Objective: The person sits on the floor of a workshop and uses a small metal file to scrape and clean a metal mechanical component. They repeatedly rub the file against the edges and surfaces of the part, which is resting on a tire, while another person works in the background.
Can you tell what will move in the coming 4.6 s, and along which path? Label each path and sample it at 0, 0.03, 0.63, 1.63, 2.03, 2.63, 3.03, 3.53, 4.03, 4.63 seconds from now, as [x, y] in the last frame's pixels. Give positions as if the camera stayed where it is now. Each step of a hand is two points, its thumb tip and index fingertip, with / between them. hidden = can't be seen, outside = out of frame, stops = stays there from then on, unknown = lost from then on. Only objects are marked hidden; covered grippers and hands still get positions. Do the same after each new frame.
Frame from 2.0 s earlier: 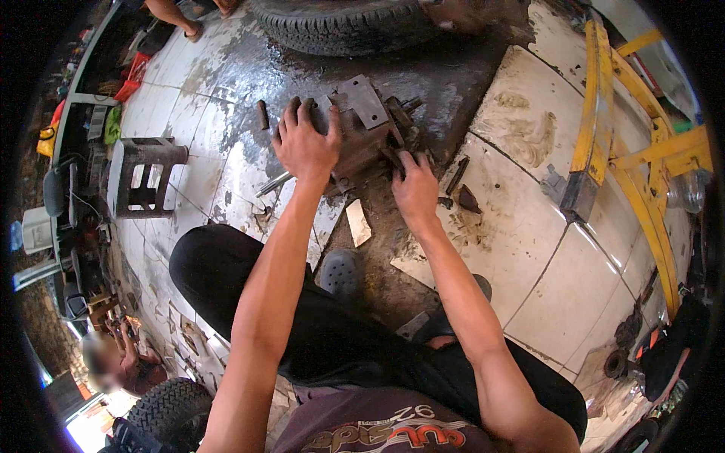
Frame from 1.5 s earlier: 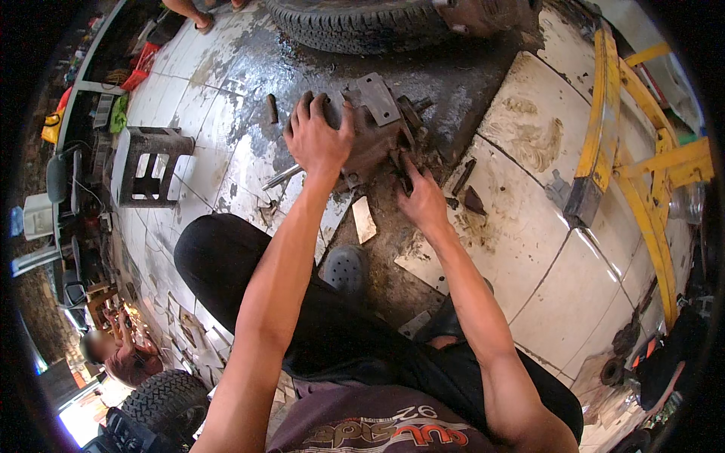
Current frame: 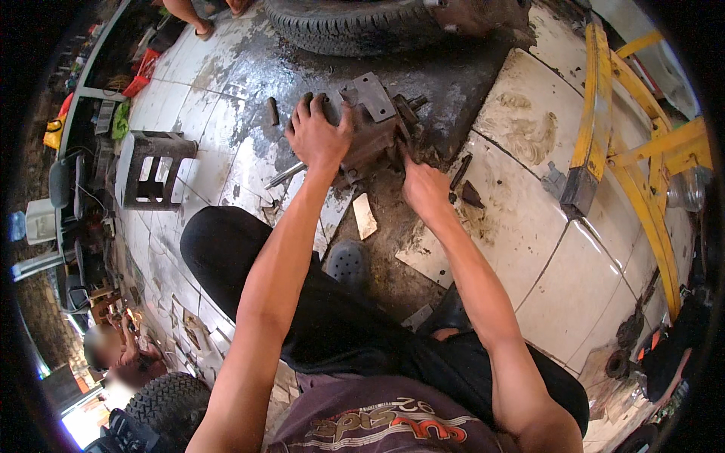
small dark metal file: [401, 152] [400, 152] [420, 163] [397, 147] [397, 152] [405, 151] [404, 158] [406, 159] [403, 160] [445, 159]
right hand: [413, 183]/[406, 154] [414, 184]/[406, 155] [425, 174]/[420, 164] [395, 160]/[405, 146] [393, 155]/[400, 152] [398, 153]/[406, 156] [394, 159]/[405, 151] [395, 163]/[408, 152] [402, 167]/[410, 161] [453, 143]/[450, 143]

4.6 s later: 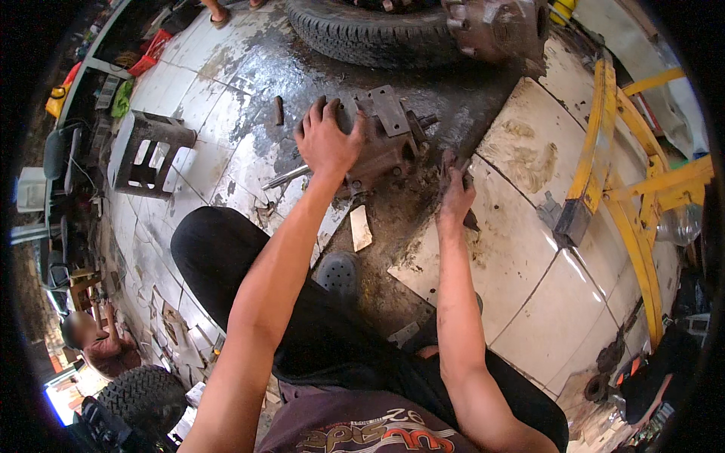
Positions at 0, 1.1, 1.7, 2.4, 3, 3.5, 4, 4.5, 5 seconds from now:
small dark metal file: [445, 179] [440, 170] [410, 165] [431, 150] [433, 146] [412, 137] [409, 136] [413, 140] [414, 142]
left hand: [359, 114]/[332, 101] [381, 136]/[364, 145] [397, 167]/[389, 160] [361, 137]/[340, 107] [352, 138]/[323, 106] [343, 136]/[321, 109] stops
right hand: [456, 164]/[452, 164] [426, 171]/[426, 165] [400, 179]/[404, 168] [414, 143]/[422, 146] [419, 141]/[426, 142] [397, 138]/[409, 126] [394, 138]/[404, 132] [404, 142]/[422, 139] [401, 145]/[424, 142]

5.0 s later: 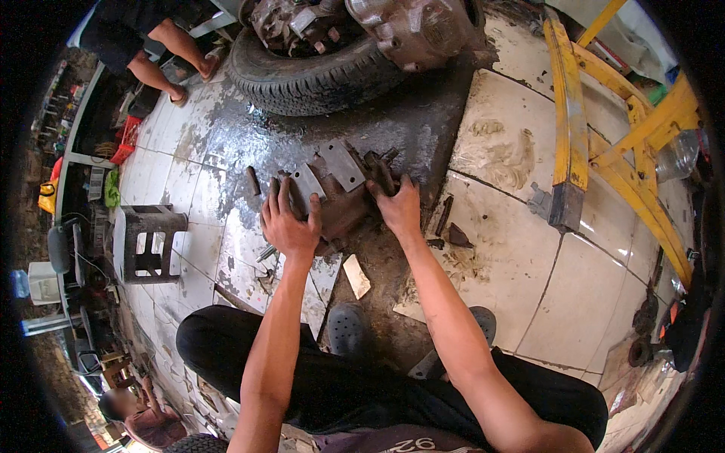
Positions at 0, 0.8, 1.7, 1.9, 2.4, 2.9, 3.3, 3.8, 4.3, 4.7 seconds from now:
small dark metal file: [385, 179] [389, 176] [408, 186] [393, 186] [390, 186] [387, 187] [382, 191] [384, 188] [410, 186] [386, 179]
right hand: [373, 187]/[396, 175] [373, 190]/[390, 173] [392, 188]/[399, 180] [381, 190]/[393, 181] [376, 191]/[395, 179] [379, 186]/[394, 179] [374, 194]/[389, 182] [377, 189]/[395, 179] [408, 181]/[413, 180] [382, 185]/[390, 178]

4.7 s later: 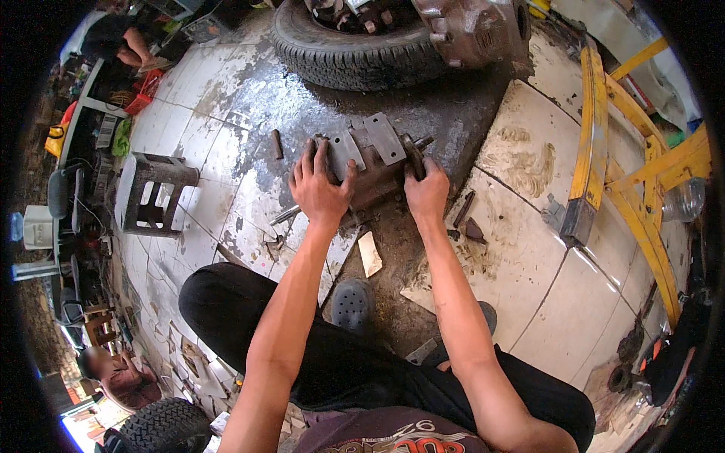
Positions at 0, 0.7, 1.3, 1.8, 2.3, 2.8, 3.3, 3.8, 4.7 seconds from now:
small dark metal file: [416, 163] [413, 157] [444, 169] [417, 160] [415, 186] [401, 189] [380, 198] [373, 199] [402, 181]
left hand: [349, 161]/[324, 141] [351, 160]/[323, 141] [354, 159]/[325, 140] [349, 157]/[325, 141] [319, 144]/[316, 144] [330, 144]/[317, 144] stops
right hand: [412, 168]/[420, 163] [408, 183]/[412, 167] [432, 164]/[444, 164] [409, 181]/[421, 168] [406, 185]/[415, 179] [391, 193]/[400, 185] [374, 201]/[384, 194] [369, 203]/[378, 199] [395, 186]/[403, 180]

